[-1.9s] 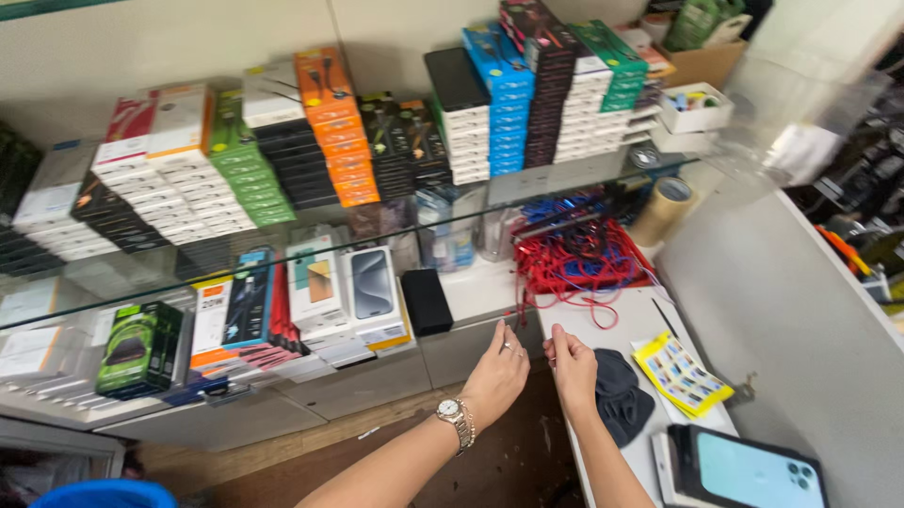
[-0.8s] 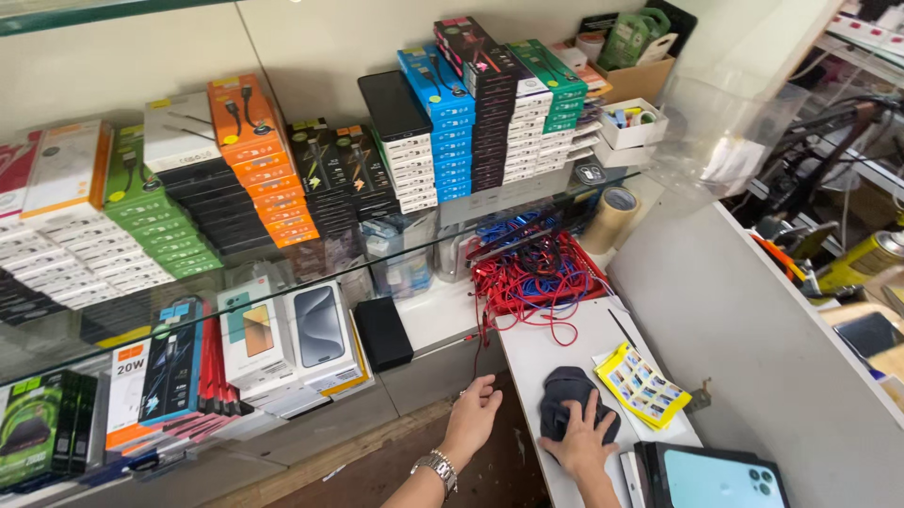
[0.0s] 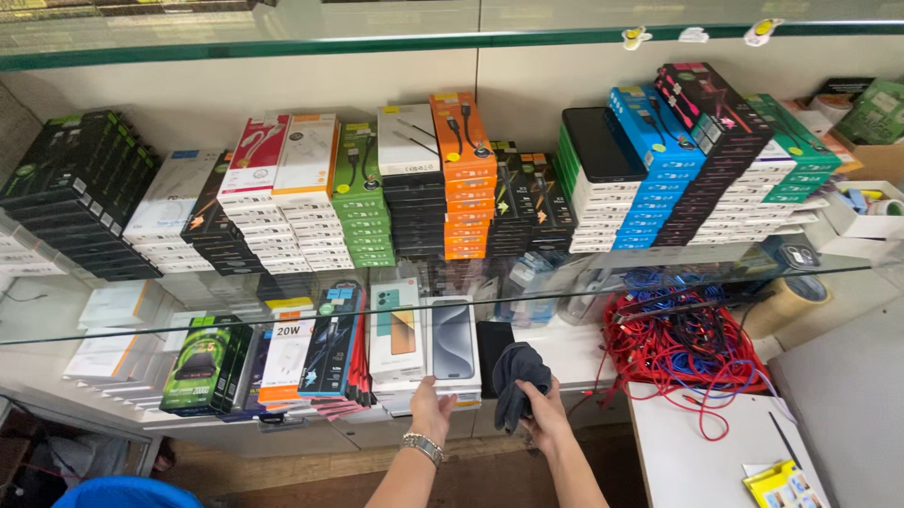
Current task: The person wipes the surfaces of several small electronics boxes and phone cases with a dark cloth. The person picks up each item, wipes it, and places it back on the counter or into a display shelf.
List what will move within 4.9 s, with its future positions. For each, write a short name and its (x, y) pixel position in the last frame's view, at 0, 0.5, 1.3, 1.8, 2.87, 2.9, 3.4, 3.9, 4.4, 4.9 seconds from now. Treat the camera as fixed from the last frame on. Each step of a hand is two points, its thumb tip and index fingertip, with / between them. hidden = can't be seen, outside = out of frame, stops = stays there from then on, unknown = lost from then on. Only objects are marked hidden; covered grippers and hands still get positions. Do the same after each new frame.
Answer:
dark gray cloth: (518, 378) (492, 361) (483, 354) (559, 464) outside outside outside outside outside outside
white iPhone box with gray-blue phone picture: (452, 341) (454, 331) (459, 338) (499, 444) outside outside outside outside outside outside
left hand: (431, 376)/(433, 381) (444, 364)/(448, 373) (472, 389)/(465, 385) (459, 378)/(492, 376) outside/(608, 470) outside/(612, 472) (607, 456)/(613, 433) (588, 416)/(586, 406) (568, 426)/(582, 417) (575, 429)/(600, 420)
right hand: (518, 381)/(535, 368) (490, 371)/(507, 359) (492, 366)/(513, 346) (530, 440)/(547, 407) (664, 427)/(677, 397) (667, 426)/(679, 397) (635, 454)/(669, 426) (640, 478)/(639, 444) (627, 492)/(670, 480) (628, 506)/(669, 480)

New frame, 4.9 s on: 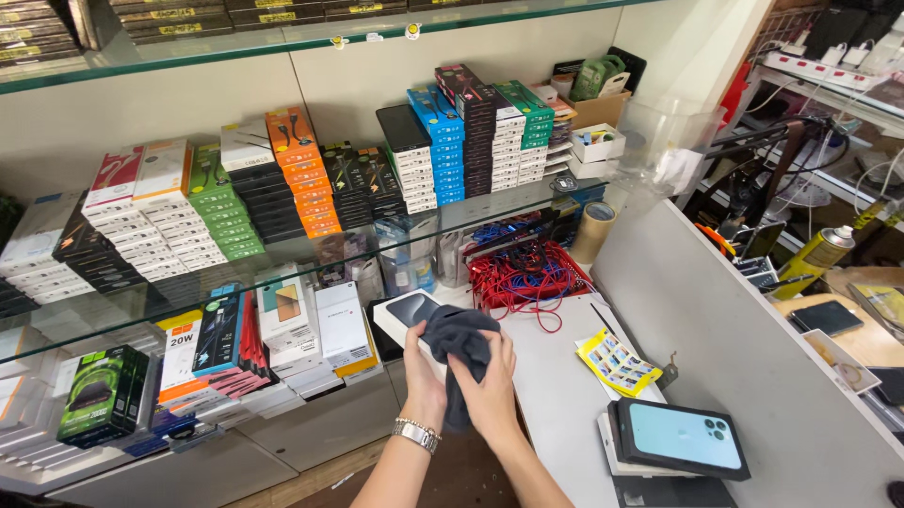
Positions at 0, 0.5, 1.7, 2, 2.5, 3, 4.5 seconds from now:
dark gray cloth: (460, 346) (472, 355) (554, 357) (588, 413) (709, 504) (694, 442) (355, 332)
white iPhone box with gray-blue phone picture: (421, 329) (457, 329) (523, 394) (556, 370) (684, 442) (726, 433) hidden
left hand: (422, 322)/(444, 316) (424, 318)/(482, 323) (514, 358)/(512, 354) (549, 342)/(536, 325) (701, 429)/(700, 398) (671, 372)/(677, 370) (301, 340)/(294, 347)
right hand: (459, 354)/(483, 330) (464, 376)/(478, 341) (555, 341)/(546, 337) (580, 395)/(588, 377) (727, 487)/(751, 498) (699, 428)/(712, 426) (348, 308)/(366, 306)

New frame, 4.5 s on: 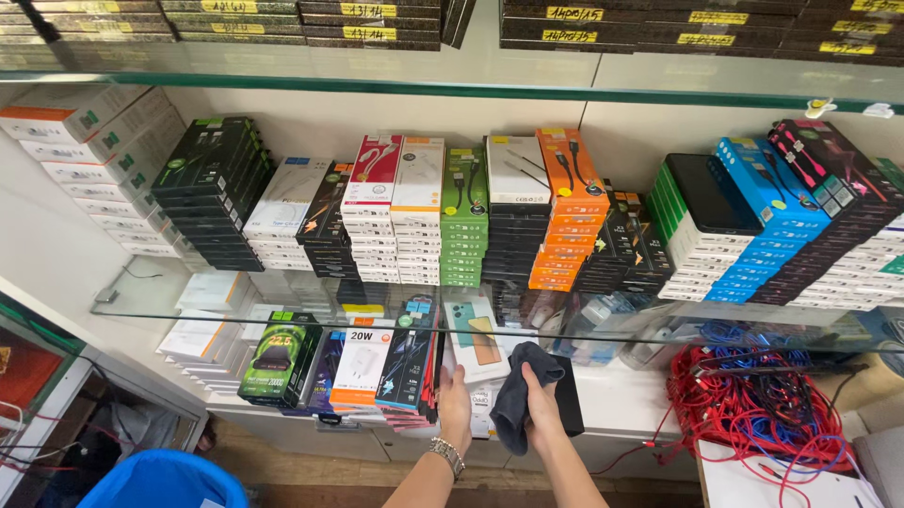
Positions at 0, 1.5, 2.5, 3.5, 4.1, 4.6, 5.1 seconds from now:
dark gray cloth: (521, 391) (700, 505) outside outside outside outside outside
white phone box with teal and gold phone picture: (475, 339) outside outside outside outside outside outside
left hand: (459, 371)/(446, 369) (601, 503)/(594, 476) outside outside (604, 471)/(583, 446) (616, 476)/(612, 461) (620, 468)/(659, 477)
right hand: (525, 365)/(538, 360) (686, 493)/(698, 463) outside/(724, 493) outside/(734, 491) outside/(742, 501) (771, 503)/(770, 471) (747, 506)/(722, 460)

